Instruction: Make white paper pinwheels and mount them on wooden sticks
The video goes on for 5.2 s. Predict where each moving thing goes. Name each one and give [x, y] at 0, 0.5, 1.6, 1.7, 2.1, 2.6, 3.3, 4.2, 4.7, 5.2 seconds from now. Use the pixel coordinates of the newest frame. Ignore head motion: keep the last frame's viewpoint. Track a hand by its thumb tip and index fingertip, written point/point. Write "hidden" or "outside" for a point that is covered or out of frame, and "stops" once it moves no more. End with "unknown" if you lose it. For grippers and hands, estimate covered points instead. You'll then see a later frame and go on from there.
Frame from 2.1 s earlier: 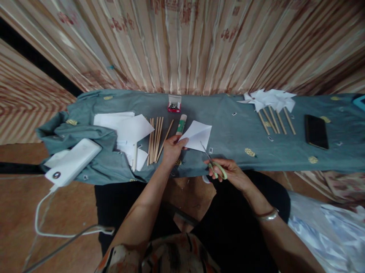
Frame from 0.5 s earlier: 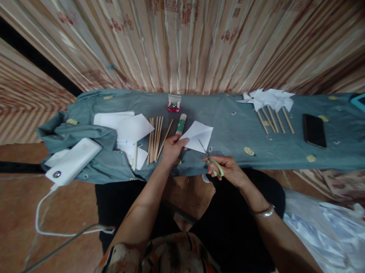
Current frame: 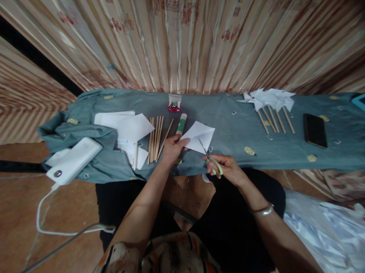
white paper square: [198, 136] [198, 136] [197, 135] [195, 132] [204, 150] [211, 140] [191, 130] stops
scissors with light green handles: [208, 156] [208, 157] [209, 156] [213, 158] [243, 141] [232, 137] [215, 139] [202, 160] stops
left hand: [190, 139]/[189, 140] [190, 139]/[188, 140] [189, 138]/[188, 138] [188, 137]/[186, 136] [197, 148]/[194, 147] [210, 156]/[206, 145] [194, 137]/[189, 136] [192, 139]/[189, 138] stops
right hand: [207, 163]/[201, 161] [206, 162]/[202, 160] [208, 163]/[203, 162] [216, 166]/[209, 167] [228, 153]/[233, 139] [216, 144]/[223, 137] [208, 140]/[207, 143] [197, 166]/[195, 167] stops

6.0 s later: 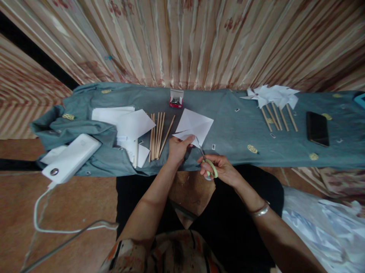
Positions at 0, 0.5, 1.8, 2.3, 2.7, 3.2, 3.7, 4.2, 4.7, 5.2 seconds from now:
white paper square: [193, 127] [193, 127] [194, 129] [194, 128] [195, 129] [195, 128] [188, 126] [209, 138] [215, 130] [197, 128]
scissors with light green handles: [204, 157] [205, 157] [203, 154] [203, 153] [203, 154] [203, 154] [215, 158] [242, 132] [238, 134] [220, 149]
left hand: [196, 136]/[193, 135] [196, 137]/[193, 136] [197, 138]/[193, 137] [197, 138]/[193, 138] [197, 138]/[193, 137] [197, 138]/[193, 136] [192, 135]/[189, 132] [203, 147]/[203, 144] [208, 139]/[206, 140] [194, 128]/[191, 129]
right hand: [200, 165]/[198, 165] [200, 166]/[199, 165] [197, 163]/[197, 162] [196, 162]/[197, 162] [196, 163]/[197, 162] [195, 162]/[197, 163] [216, 166]/[209, 169] [230, 138]/[228, 132] [223, 137]/[228, 134] [219, 151]/[211, 155]

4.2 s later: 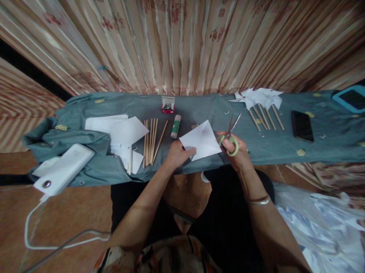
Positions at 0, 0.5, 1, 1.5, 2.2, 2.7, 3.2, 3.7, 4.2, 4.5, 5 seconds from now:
white paper square: [201, 141] [205, 134] [188, 132] [189, 133] stops
scissors with light green handles: [229, 134] [227, 136] [211, 151] [206, 160] [206, 160] [206, 160] [205, 159] [205, 158] stops
left hand: [195, 150]/[195, 147] [198, 142]/[198, 144] [185, 132]/[182, 133] [186, 133]/[185, 134] stops
right hand: [219, 140]/[218, 135] [212, 139]/[218, 137] [209, 153]/[203, 157] [205, 166]/[201, 171] [203, 167]/[200, 170] [203, 167]/[201, 170] [203, 168]/[201, 169] [202, 167]/[201, 169] [200, 166]/[200, 169] stops

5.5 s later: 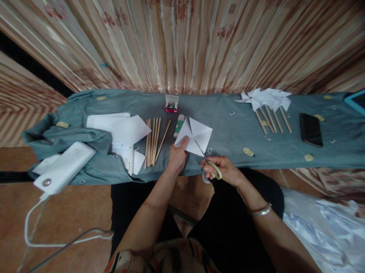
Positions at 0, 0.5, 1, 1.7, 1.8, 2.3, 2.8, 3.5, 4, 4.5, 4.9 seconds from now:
white paper square: [194, 136] [193, 135] [197, 139] [208, 152] [208, 153] [210, 151] [213, 136] [204, 131] [188, 129] [191, 130] [191, 131]
scissors with light green handles: [206, 159] [207, 160] [241, 141] [238, 140] [239, 141] [241, 140] [245, 138] [222, 142] [209, 164] [207, 161] [206, 161]
left hand: [191, 136]/[190, 137] [190, 135]/[189, 136] [193, 139]/[192, 137] [202, 154]/[199, 153] [203, 155]/[200, 153] [200, 155]/[198, 155] [206, 159]/[202, 149] [207, 141]/[203, 138] [193, 138]/[190, 136] [196, 141]/[194, 138] [197, 142]/[194, 139]
right hand: [201, 169]/[202, 169] [204, 168]/[203, 169] [234, 146]/[229, 144] [223, 147]/[226, 141] [224, 147]/[227, 141] [225, 147]/[229, 141] [230, 138]/[235, 136] [207, 145]/[211, 145] [204, 171]/[202, 173] [200, 166]/[200, 171] [200, 167]/[199, 170]

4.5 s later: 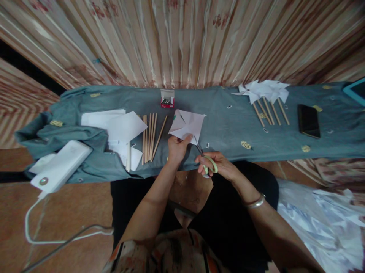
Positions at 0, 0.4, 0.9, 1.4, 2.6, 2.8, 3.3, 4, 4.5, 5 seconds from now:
white paper square: [188, 125] [188, 126] [188, 127] [188, 126] [192, 128] stops

